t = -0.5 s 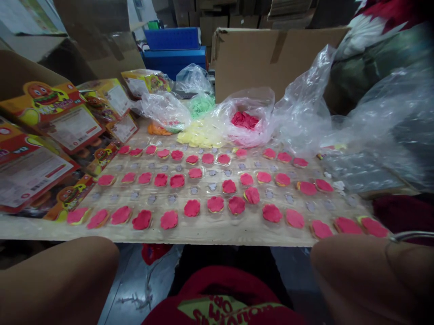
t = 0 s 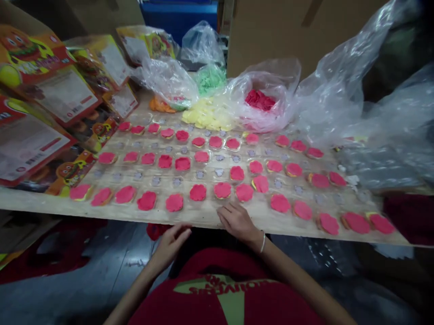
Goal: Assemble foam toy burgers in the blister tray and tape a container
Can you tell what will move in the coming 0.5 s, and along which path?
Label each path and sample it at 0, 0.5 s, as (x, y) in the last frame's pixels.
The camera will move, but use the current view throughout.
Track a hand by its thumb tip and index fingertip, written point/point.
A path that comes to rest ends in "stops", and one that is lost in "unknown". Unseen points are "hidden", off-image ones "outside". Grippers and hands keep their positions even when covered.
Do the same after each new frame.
left hand: (189, 231)/(191, 229) (197, 244)/(200, 240)
right hand: (222, 216)/(221, 218) (211, 209)/(210, 208)

